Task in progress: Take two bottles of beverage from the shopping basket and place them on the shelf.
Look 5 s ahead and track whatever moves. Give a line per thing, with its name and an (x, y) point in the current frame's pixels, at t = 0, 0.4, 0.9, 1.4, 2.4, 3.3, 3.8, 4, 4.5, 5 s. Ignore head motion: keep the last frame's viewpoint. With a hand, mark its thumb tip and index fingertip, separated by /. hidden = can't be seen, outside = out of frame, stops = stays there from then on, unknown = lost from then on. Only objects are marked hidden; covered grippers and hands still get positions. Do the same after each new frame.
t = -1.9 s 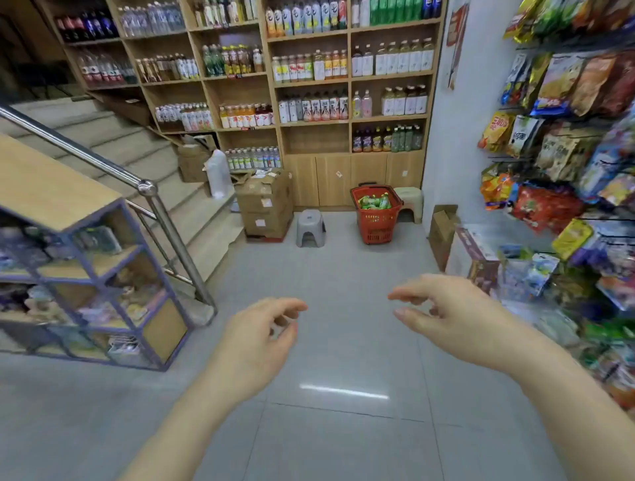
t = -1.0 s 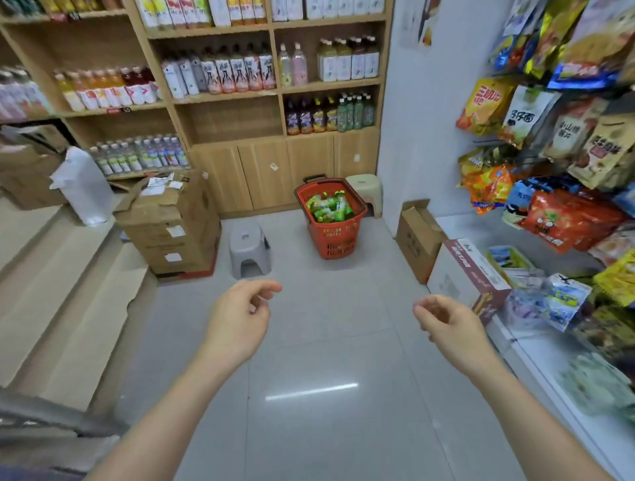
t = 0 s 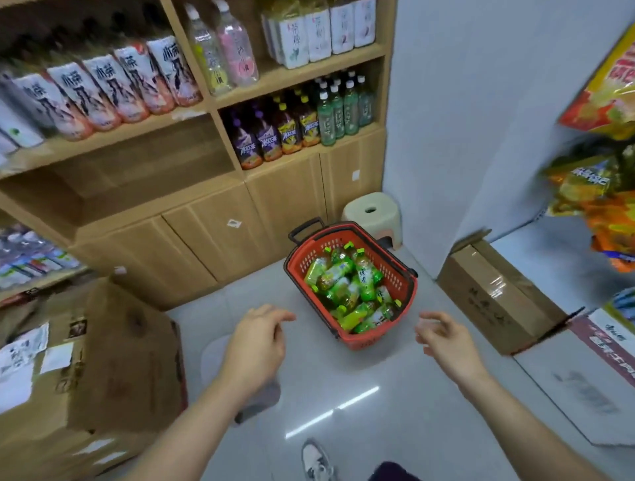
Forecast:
slim green tea bottle: hidden (333, 270) (333, 270) (330, 270) (266, 224) (187, 166) (173, 167) stops
slim green tea bottle: hidden (366, 266) (366, 266) (363, 261) (283, 219) (191, 173) stops
left hand: (273, 326)/(291, 315) (312, 228)/(319, 213) (328, 247)/(335, 245) (323, 273)/(337, 278) (280, 214)/(287, 212) (202, 179)/(193, 166) (217, 194)/(215, 185) (269, 223)/(274, 223) (320, 265)/(326, 259) (310, 262)/(327, 268)
right hand: (416, 327)/(416, 320) (352, 249)/(377, 242) (359, 241)/(377, 249) (347, 258)/(367, 255) (281, 205)/(297, 197) (199, 181)/(208, 165) (226, 192)/(227, 181) (273, 222)/(277, 215) (338, 281)/(359, 282) (333, 278)/(355, 279)

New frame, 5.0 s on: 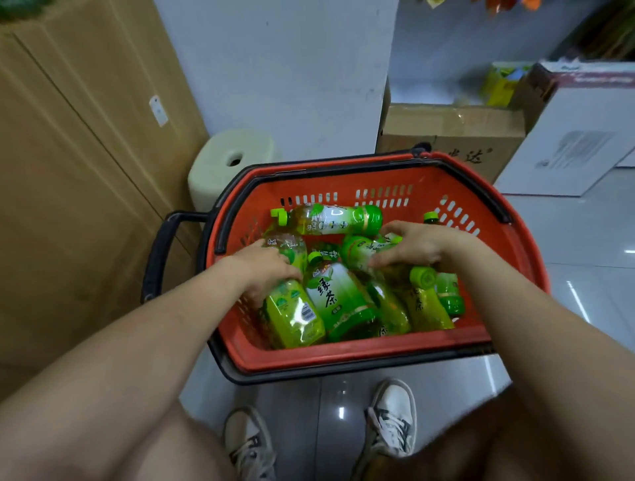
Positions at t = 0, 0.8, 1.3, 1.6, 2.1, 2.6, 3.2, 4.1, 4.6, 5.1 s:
large green plum tea bottle: (291, 309) (294, 303) (291, 302) (190, 239) hidden hidden hidden hidden hidden hidden
slim green tea bottle: (372, 258) (370, 236) (368, 212) (348, 89) hidden hidden hidden hidden hidden hidden
large green tea bottle: (337, 296) (337, 296) (337, 296) (337, 296) hidden hidden hidden (340, 297) (327, 298) (244, 225)
left hand: (260, 303)/(301, 278) (337, 253)/(313, 239) (307, 312)/(296, 247) (211, 237)/(133, 156) unknown
right hand: (366, 265)/(381, 234) (380, 212)/(391, 203) (347, 194)/(390, 160) outside unknown

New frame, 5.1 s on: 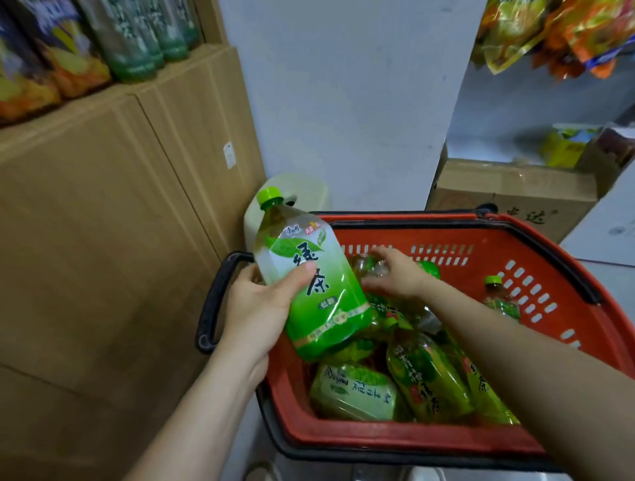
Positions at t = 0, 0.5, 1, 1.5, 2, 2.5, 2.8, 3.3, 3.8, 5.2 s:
large green tea bottle: (308, 278) (285, 292) (30, 389) hidden hidden hidden hidden hidden hidden hidden
slim green tea bottle: (382, 270) (387, 271) (334, 298) hidden hidden hidden hidden hidden hidden hidden
left hand: (314, 269)/(298, 259) (296, 297)/(273, 271) outside/(32, 308) unknown
right hand: (359, 279)/(368, 248) (359, 277)/(376, 254) (314, 265)/(284, 243) unknown

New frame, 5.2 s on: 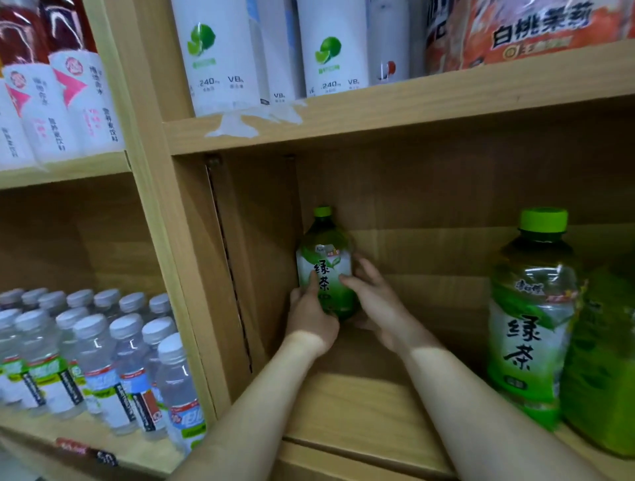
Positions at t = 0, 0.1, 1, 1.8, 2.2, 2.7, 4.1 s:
large green plum tea bottle: (605, 362) (605, 362) (605, 362) (605, 362) (521, 331) (447, 271) (453, 269)
slim green tea bottle: (531, 319) (531, 319) (553, 335) (417, 351) (417, 351) (387, 307) (387, 302)
left hand: (328, 315)/(312, 268) (336, 322)/(314, 268) (593, 371)/(484, 284) (493, 383)/(467, 294) (533, 378)/(486, 287) (412, 333)/(352, 280) outside
right hand: (338, 277)/(351, 254) (336, 285)/(351, 255) (595, 298)/outside (523, 310)/(572, 221) (518, 355)/(566, 280) (440, 283)/(478, 244) outside

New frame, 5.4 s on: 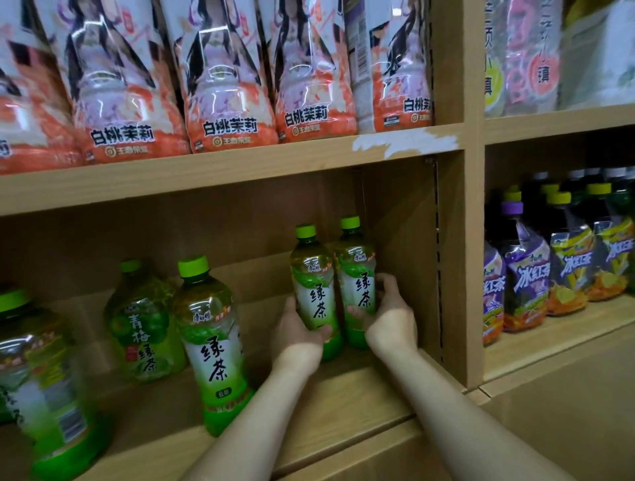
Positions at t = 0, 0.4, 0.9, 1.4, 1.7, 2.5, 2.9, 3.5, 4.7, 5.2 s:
slim green tea bottle: (316, 290) (318, 271) (321, 267) (321, 268) (320, 266) (309, 244) stops
slim green tea bottle: (358, 281) (353, 268) (352, 261) (353, 260) (353, 258) (345, 222) stops
slim green tea bottle: (212, 347) (212, 347) (212, 347) (212, 347) (212, 347) (212, 347) (229, 336) (256, 346) (366, 279) (366, 273)
slim green tea bottle: (42, 387) (42, 387) (42, 387) (42, 387) (42, 387) (42, 387) (62, 377) (169, 367) (325, 285) (327, 281)
left hand: (333, 329)/(306, 299) (328, 297)/(307, 289) (319, 295)/(313, 279) (322, 306)/(322, 274) (324, 314)/(320, 274) (213, 361)/(218, 324) (36, 425)/outside (181, 426)/(153, 403) (345, 318)/(316, 305) (330, 318)/(325, 308)
right hand: (348, 308)/(370, 278) (356, 291)/(364, 275) (359, 289)/(366, 266) (338, 294)/(356, 264) (335, 298)/(351, 267) (264, 320)/(269, 293) (178, 384)/(236, 347) (218, 398)/(251, 341) (365, 302)/(384, 284) (365, 298)/(375, 277)

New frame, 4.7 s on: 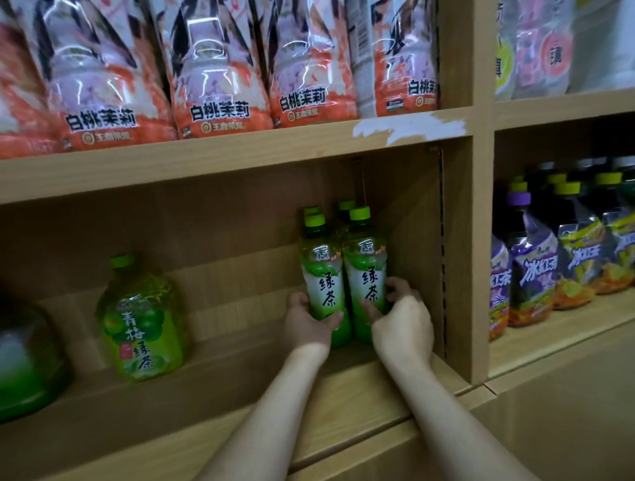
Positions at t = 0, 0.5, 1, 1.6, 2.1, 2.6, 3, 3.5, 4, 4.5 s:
slim green tea bottle: (366, 274) (366, 267) (371, 263) (368, 260) (368, 260) hidden hidden hidden hidden hidden
slim green tea bottle: (324, 280) (327, 276) (332, 273) (330, 263) (330, 263) hidden hidden hidden hidden hidden
left hand: (345, 314)/(315, 301) (330, 314)/(324, 304) (335, 304)/(326, 298) (360, 316)/(365, 311) outside unknown
right hand: (366, 297)/(385, 279) (366, 293)/(376, 272) (365, 319)/(370, 278) (410, 346)/(395, 315) unknown

